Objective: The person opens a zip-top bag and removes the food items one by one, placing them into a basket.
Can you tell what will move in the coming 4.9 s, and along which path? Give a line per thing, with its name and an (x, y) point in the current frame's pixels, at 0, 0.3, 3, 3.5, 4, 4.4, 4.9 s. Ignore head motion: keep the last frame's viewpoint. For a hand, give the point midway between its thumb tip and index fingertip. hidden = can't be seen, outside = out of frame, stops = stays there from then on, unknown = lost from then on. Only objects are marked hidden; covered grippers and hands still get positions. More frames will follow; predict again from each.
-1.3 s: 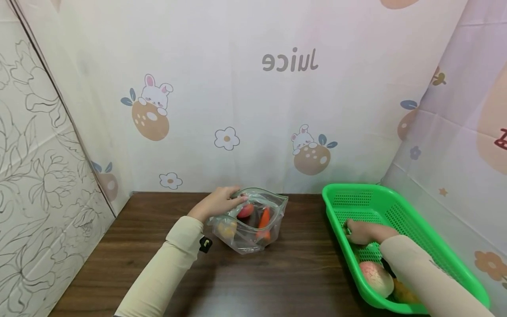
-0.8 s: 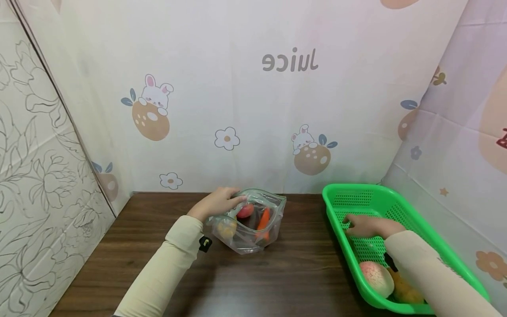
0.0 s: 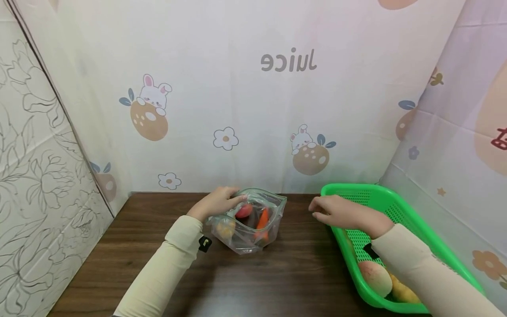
orange carrot: (262, 224) (262, 224) (259, 217) (258, 218) (256, 220) (255, 221) (276, 225)
right hand: (319, 216) (307, 216) (258, 228) (256, 225) (260, 227) (270, 232) (287, 228)

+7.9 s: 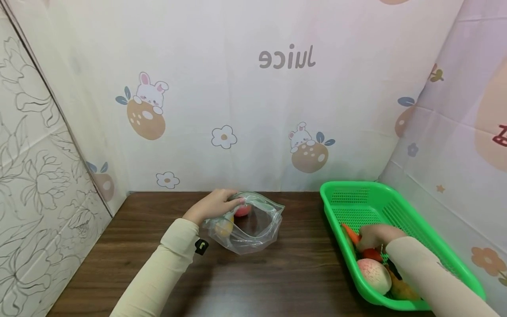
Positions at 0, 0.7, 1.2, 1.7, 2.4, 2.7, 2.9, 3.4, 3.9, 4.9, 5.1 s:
pink-red oval fruit: (242, 210) (242, 210) (242, 210) (242, 210) (242, 210) (242, 210) (242, 210) (242, 210) (242, 210) (231, 209) (231, 210)
left hand: (250, 204) (250, 203) (250, 203) (249, 203) (248, 199) (246, 194) stops

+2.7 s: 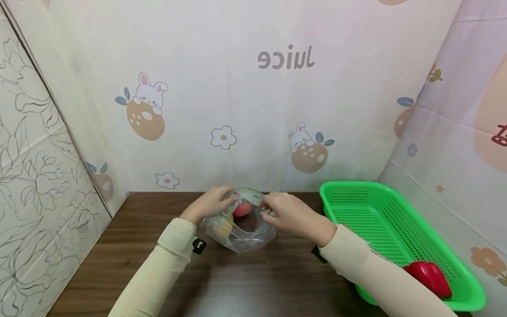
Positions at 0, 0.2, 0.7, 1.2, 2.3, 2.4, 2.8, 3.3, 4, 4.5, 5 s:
pink-red oval fruit: (242, 210) (242, 210) (242, 210) (242, 210) (230, 209) (230, 211) (229, 213) (241, 227) (240, 226) (241, 224) (252, 218)
right hand: (269, 214) (260, 217) (251, 225) (244, 216) (242, 219) (241, 220) (240, 218) (244, 223) (240, 227) (244, 227) (256, 226)

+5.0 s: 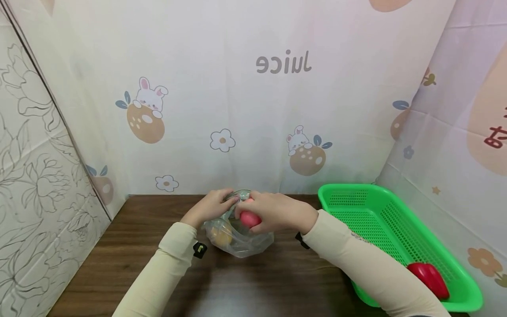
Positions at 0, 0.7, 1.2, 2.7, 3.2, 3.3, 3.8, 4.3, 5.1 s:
pink-red oval fruit: (250, 217) (292, 213) (342, 214) hidden (385, 250) stops
right hand: (255, 227) (294, 223) (339, 221) unknown

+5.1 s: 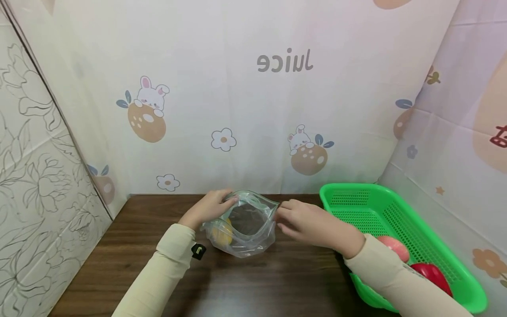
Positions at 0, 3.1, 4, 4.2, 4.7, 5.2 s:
clear zip-top bag: (242, 225) (233, 226) (231, 225) stops
yellow elongated fruit: (223, 233) hidden (232, 222) (236, 221) (256, 215) (305, 202)

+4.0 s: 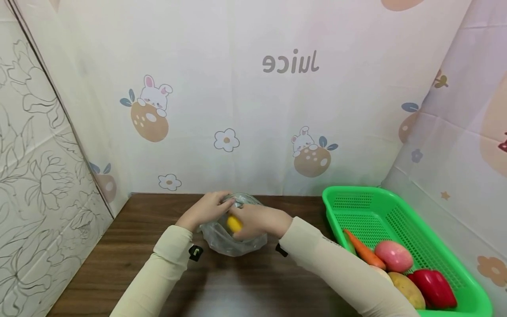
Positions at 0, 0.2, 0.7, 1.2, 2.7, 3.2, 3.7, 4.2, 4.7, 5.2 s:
clear zip-top bag: (234, 228) (231, 227) (232, 227) (232, 226) (229, 226) (228, 226) (229, 225) (229, 226) (226, 225) (213, 225)
yellow elongated fruit: (235, 225) (240, 225) (261, 219) (310, 207) hidden hidden (396, 241) stops
left hand: (243, 201) (242, 204) (242, 206) (240, 203) (236, 202) (235, 202) (239, 209) (239, 208) (235, 208) (221, 206)
right hand: (237, 225) (240, 225) (263, 220) (310, 207) unknown

